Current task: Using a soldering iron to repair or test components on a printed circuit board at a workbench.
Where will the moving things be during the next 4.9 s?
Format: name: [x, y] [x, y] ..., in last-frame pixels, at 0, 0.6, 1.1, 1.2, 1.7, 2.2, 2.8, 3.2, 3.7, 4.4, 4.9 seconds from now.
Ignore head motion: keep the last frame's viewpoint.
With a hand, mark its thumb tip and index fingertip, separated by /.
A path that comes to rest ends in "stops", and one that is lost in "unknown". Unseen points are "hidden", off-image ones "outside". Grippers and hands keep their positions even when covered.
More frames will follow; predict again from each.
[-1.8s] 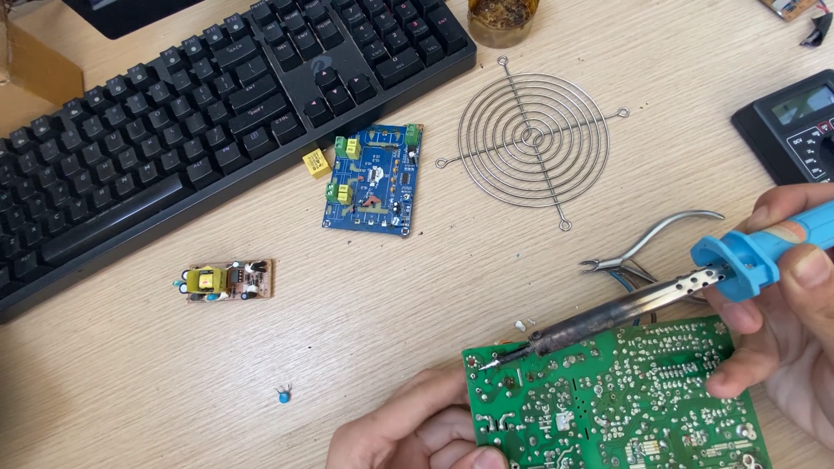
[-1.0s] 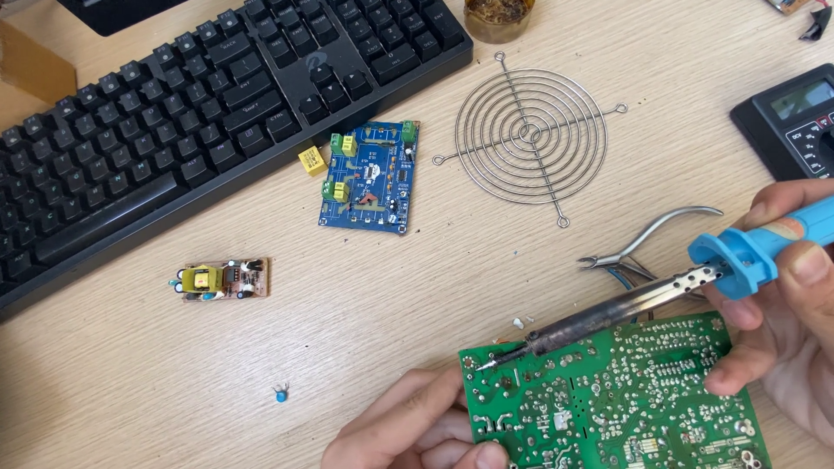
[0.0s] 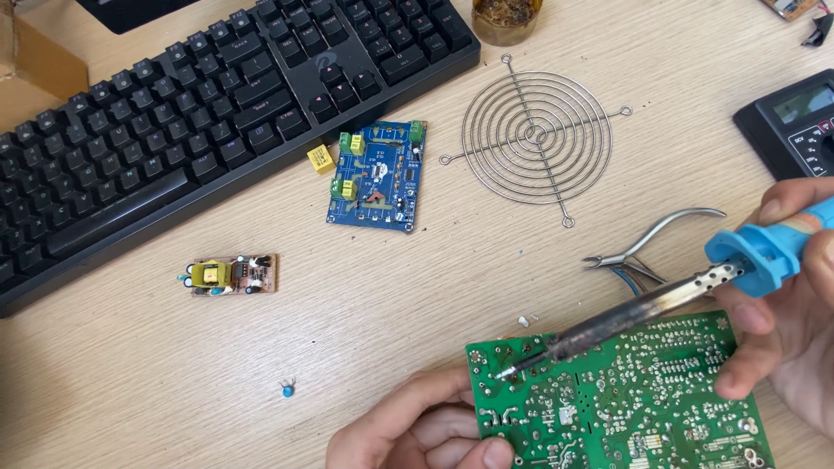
blue-handled soldering iron: [740, 264] [731, 270] [746, 246] [735, 246] [739, 248] [734, 248] [738, 256] [737, 263] [745, 289] [755, 326] [752, 310]
left hand: [512, 454]/[480, 371] outside/[496, 376] outside/[499, 382] [510, 468]/[498, 380] outside/[500, 381] outside/[499, 380] outside/[499, 379] outside/[496, 385] [509, 444]/[484, 374] [503, 460]/[497, 386] [476, 433]/[489, 388]
right hand: [813, 224]/[765, 211] [795, 241]/[760, 213] [815, 212]/[763, 191] [792, 212]/[751, 194] [799, 217]/[759, 192] [786, 207]/[750, 196] [796, 222]/[754, 203] [800, 236]/[758, 205] unknown

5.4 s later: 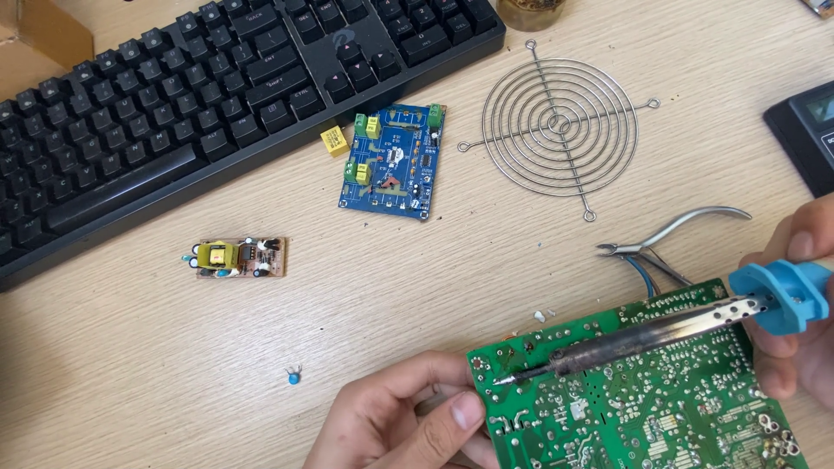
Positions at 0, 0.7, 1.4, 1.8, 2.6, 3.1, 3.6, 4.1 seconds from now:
blue-handled soldering iron: [766, 302] [762, 296] [758, 294] [760, 294] [758, 291] [769, 290] [766, 278] [767, 271]
large green circuit board: [631, 399] [635, 402] [633, 402] [635, 403] [633, 400] [635, 403] [635, 410] [648, 408]
left hand: [479, 408]/[500, 385] [482, 409]/[495, 387] [482, 402]/[494, 369] [484, 406]/[498, 394] [486, 398]/[500, 391] [484, 398]/[488, 377] [487, 401]/[489, 379] [509, 415]/[510, 379]
right hand: [828, 275]/[791, 243] [818, 269]/[783, 243] [812, 271]/[783, 238] [820, 266]/[781, 241] [814, 262]/[778, 240] outside/[791, 233] [832, 233]/[781, 223] [823, 217]/[774, 225]

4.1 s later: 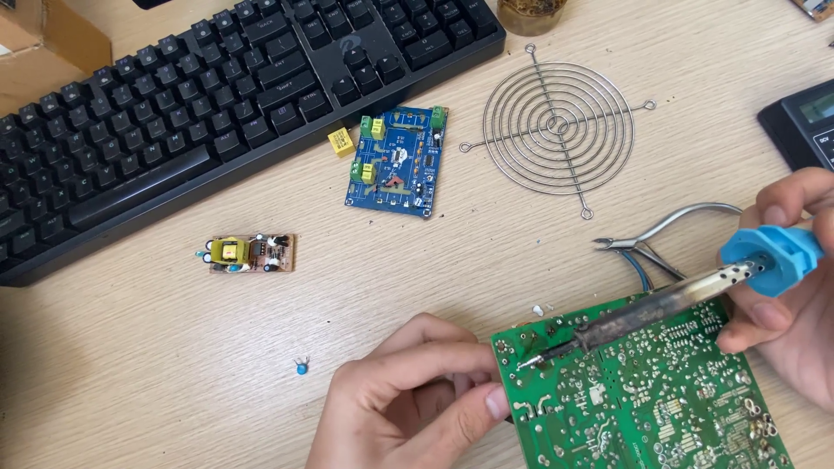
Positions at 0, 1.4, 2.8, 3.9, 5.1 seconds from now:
blue-handled soldering iron: [761, 264] hidden outside outside outside
large green circuit board: [641, 392] [625, 405] stops
left hand: [509, 400]/[510, 366] [401, 340]/[400, 359] [304, 370]/[306, 372] outside unknown

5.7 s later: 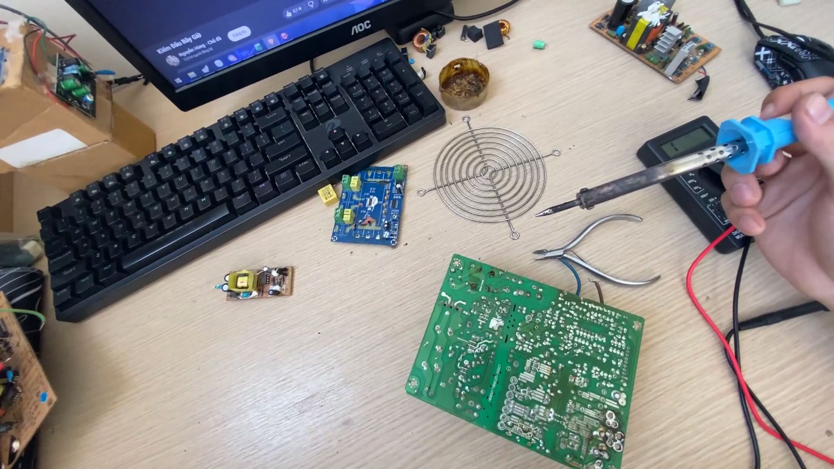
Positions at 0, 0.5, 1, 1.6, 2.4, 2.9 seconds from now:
blue-handled soldering iron: [738, 147] [737, 150] [742, 138] [534, 118] [520, 133] [520, 133]
large green circuit board: [525, 358] [525, 358] [509, 397] [454, 372] stops
right hand: [799, 104]/[771, 119] [798, 107]/[770, 121] [798, 87]/[766, 115] [525, 80]/[557, 112] [528, 369]/[497, 320] [537, 389]/[510, 323]

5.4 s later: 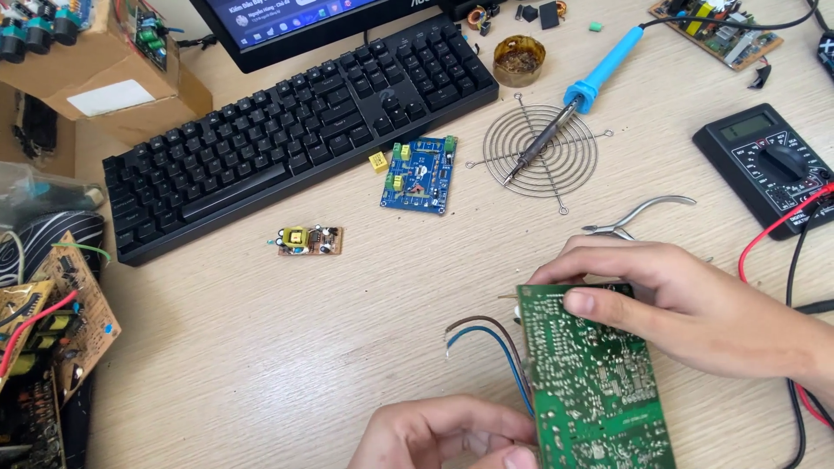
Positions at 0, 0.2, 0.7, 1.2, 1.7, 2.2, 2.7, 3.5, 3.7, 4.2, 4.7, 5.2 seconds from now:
blue-handled soldering iron: [577, 100] [577, 100] [577, 100] [577, 100] [577, 100] [580, 109] [604, 68] [607, 166] [628, 167] [625, 178] [624, 176] [820, 41]
large green circuit board: [597, 384] [595, 380] [596, 386] [593, 406] [565, 407] [545, 436] [527, 426] [555, 322] [558, 323] [543, 328] [541, 328] [545, 337]
left hand: [535, 453]/[537, 435] [528, 444]/[527, 423] [515, 430]/[519, 423] unknown
right hand: [569, 301]/[526, 293] [565, 297]/[532, 291] [565, 313]/[550, 308] [576, 344]/[566, 342] [581, 348]/[584, 354] [622, 39]/[630, 80] [630, 31]/[648, 46] [682, 160]/[650, 184] [694, 153]/[660, 181] [665, 160]/[637, 187] [668, 160]/[639, 185] outside

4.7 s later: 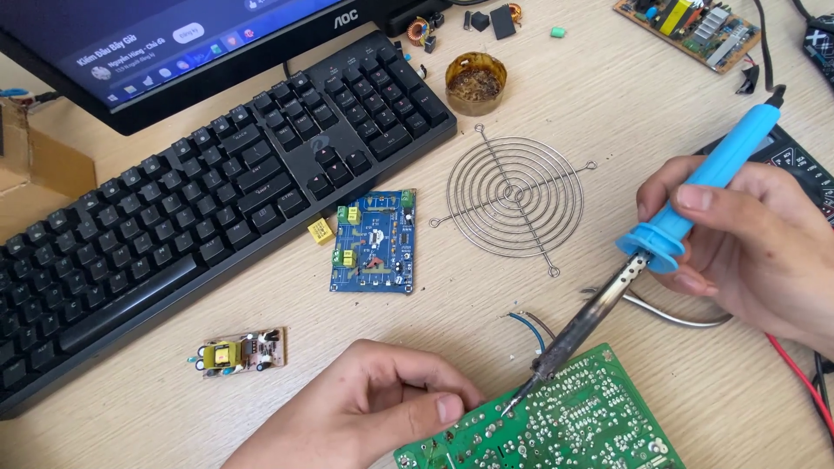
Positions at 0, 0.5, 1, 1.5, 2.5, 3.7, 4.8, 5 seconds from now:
blue-handled soldering iron: [648, 250] outside outside outside outside outside [725, 298] [720, 293]
large green circuit board: [554, 427] [566, 448] stops
round tin of brown flux: [476, 83] [476, 83] [476, 83] [503, 139] [462, 358] [458, 375] [504, 445] [512, 438]
left hand: [461, 412]/[486, 418] [321, 312]/[332, 306] [517, 136]/[425, 83] [498, 188]/[486, 93] [483, 434]/[434, 322] [454, 445]/[455, 301] outside/[512, 403] outside/[525, 399]
right hand: [678, 197]/[641, 222] outside outside outside [818, 258]/[749, 207] [800, 318]/[743, 259] [711, 264]/[660, 249] [705, 249]/[655, 243]

